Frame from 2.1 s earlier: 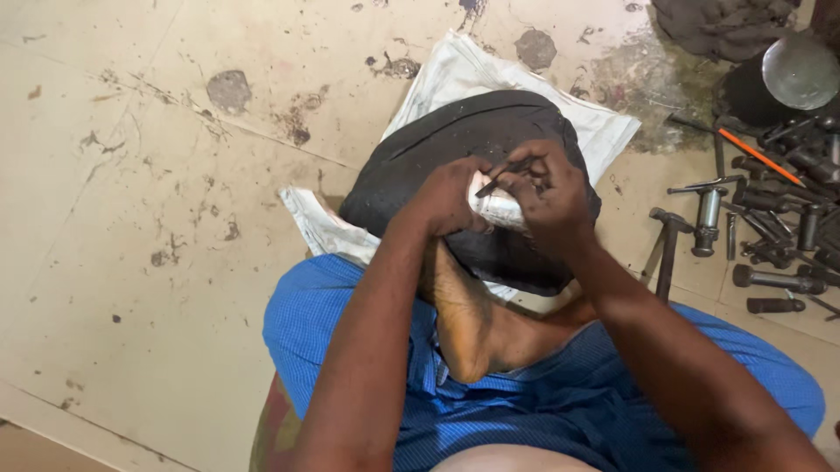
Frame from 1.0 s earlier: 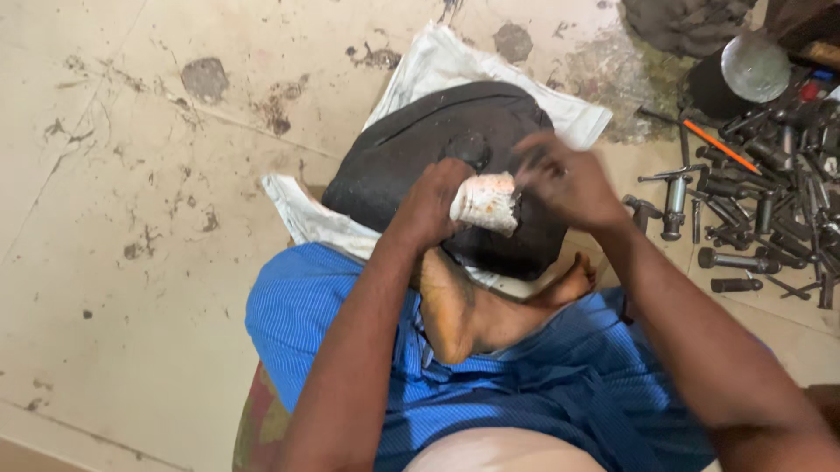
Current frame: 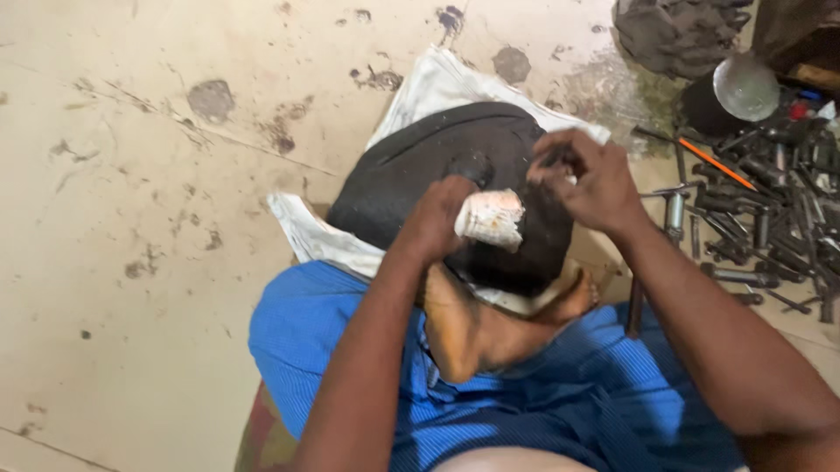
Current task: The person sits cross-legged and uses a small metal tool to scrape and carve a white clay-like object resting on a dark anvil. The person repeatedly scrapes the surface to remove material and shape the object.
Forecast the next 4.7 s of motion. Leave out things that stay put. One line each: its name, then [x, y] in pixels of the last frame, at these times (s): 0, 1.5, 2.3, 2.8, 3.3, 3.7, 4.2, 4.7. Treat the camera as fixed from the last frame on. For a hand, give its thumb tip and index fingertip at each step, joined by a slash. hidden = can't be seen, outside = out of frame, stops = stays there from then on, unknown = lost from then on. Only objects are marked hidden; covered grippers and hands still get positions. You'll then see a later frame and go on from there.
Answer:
small dark metal carving tool: [547, 161] [536, 188] [529, 191] [532, 178] [535, 165] [547, 146] [524, 158] [528, 148]
right hand: [540, 163]/[540, 140] [541, 183]/[532, 167] [537, 201]/[523, 173] [531, 187]/[524, 163] [529, 178]/[530, 148] [533, 164]/[536, 136] [518, 173]/[512, 137] [522, 166]/[521, 138]

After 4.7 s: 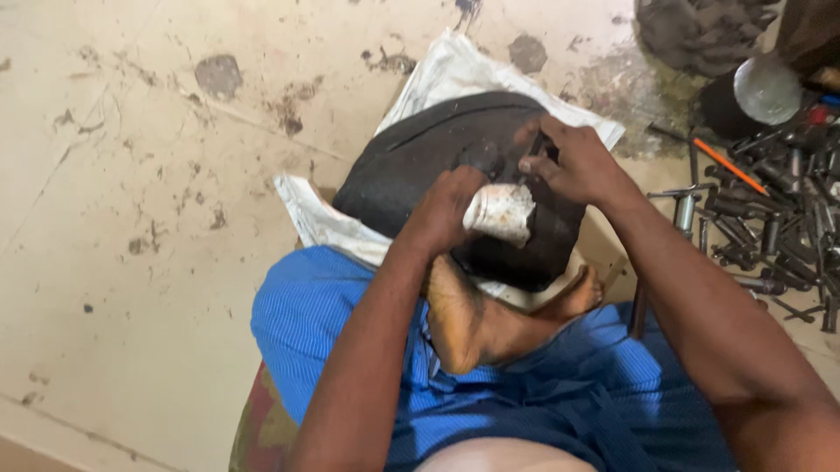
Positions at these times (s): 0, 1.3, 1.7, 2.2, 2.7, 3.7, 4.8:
white carved clay-like piece: [497, 212] [517, 217] [519, 236] [516, 236] [525, 238] [517, 235] [515, 235]
small dark metal carving tool: [534, 149] [602, 239] hidden hidden hidden hidden hidden
left hand: [483, 221]/[488, 190] [501, 197]/[510, 230] [490, 221]/[523, 247] [489, 226]/[512, 237] [515, 231]/[515, 222] [494, 224]/[517, 241] [491, 221]/[513, 237]
right hand: [528, 167]/[528, 139] [594, 238]/[616, 215] [558, 257]/[557, 238] [550, 245]/[544, 227] [558, 238]/[553, 224] [570, 215]/[574, 208] [574, 216]/[574, 203]

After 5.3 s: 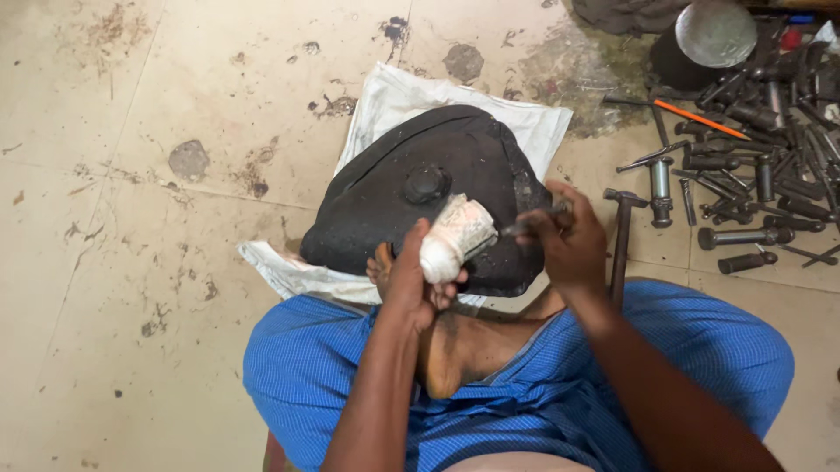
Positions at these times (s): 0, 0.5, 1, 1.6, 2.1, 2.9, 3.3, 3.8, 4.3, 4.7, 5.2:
white carved clay-like piece: [455, 237] [472, 228] [475, 221] [478, 217] [479, 224] [476, 226] [478, 208] [475, 216] [477, 220] [475, 216] [458, 211]
small dark metal carving tool: [532, 224] [533, 211] [535, 211] [546, 195] [558, 202] [553, 215] [547, 202] [549, 213] [544, 206] [565, 203] [559, 216]
left hand: [422, 218]/[460, 249] [478, 237]/[444, 212] [481, 219]/[465, 216] [484, 219]/[467, 217] [484, 221]/[466, 217] [476, 214]/[462, 213] [479, 205]/[464, 210] [474, 208]/[460, 211] [476, 204]/[462, 209] [463, 205]/[451, 211] [415, 190]/[438, 206]
right hand: [539, 209]/[549, 185] [528, 210]/[533, 190] [548, 197]/[553, 176] [553, 195]/[571, 165] [566, 188]/[586, 160] [555, 206]/[571, 182] [543, 210]/[561, 188] [550, 204]/[571, 181] [547, 197]/[561, 175] [562, 195]/[562, 182] [586, 194]/[566, 196]

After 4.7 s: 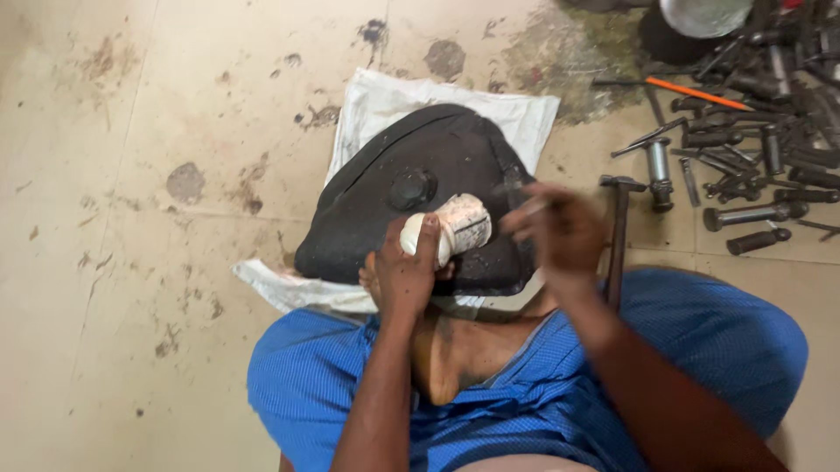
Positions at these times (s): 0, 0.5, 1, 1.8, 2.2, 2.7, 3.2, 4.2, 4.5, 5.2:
white carved clay-like piece: [448, 229] [433, 225] [452, 206] [446, 205] [446, 204] [453, 208] [452, 203] [421, 205] stops
small dark metal carving tool: [535, 210] [538, 221] [485, 171] [478, 165] [476, 163] [467, 155] [461, 147] [431, 167] [426, 164] [436, 165]
left hand: [431, 220]/[425, 225] [387, 209]/[415, 221] [434, 156]/[443, 181] [424, 154]/[432, 178] [426, 154]/[432, 178] [432, 156]/[433, 175] [431, 156]/[434, 177] [395, 163]/[412, 187] stops
right hand: [531, 202]/[531, 188] [562, 197]/[543, 200] [474, 181]/[484, 136] [460, 171]/[474, 139] [461, 168]/[472, 143] [456, 169]/[461, 124] [456, 165]/[449, 117] [424, 180]/[436, 152] [411, 176]/[423, 153] [430, 172]/[451, 162]

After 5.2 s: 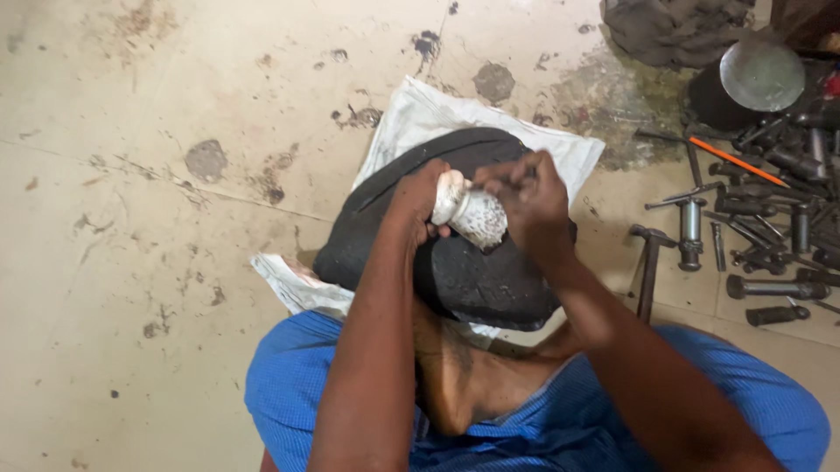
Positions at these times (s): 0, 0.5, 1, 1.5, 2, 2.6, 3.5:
white carved clay-like piece: [469, 210] [470, 207] [469, 209] [466, 212] [466, 208] [462, 208] [556, 448]
left hand: [447, 164]/[463, 192] [447, 165]/[461, 189] [446, 162]/[460, 184] [446, 162]/[460, 185] [442, 161]/[458, 183] [441, 161]/[456, 181] [429, 398]/[510, 385]
right hand: [495, 184]/[520, 178] [493, 179]/[507, 158] [488, 171]/[507, 145] [484, 179]/[499, 150] [481, 170]/[498, 140] [475, 176]/[493, 161] [570, 298]/[591, 285]

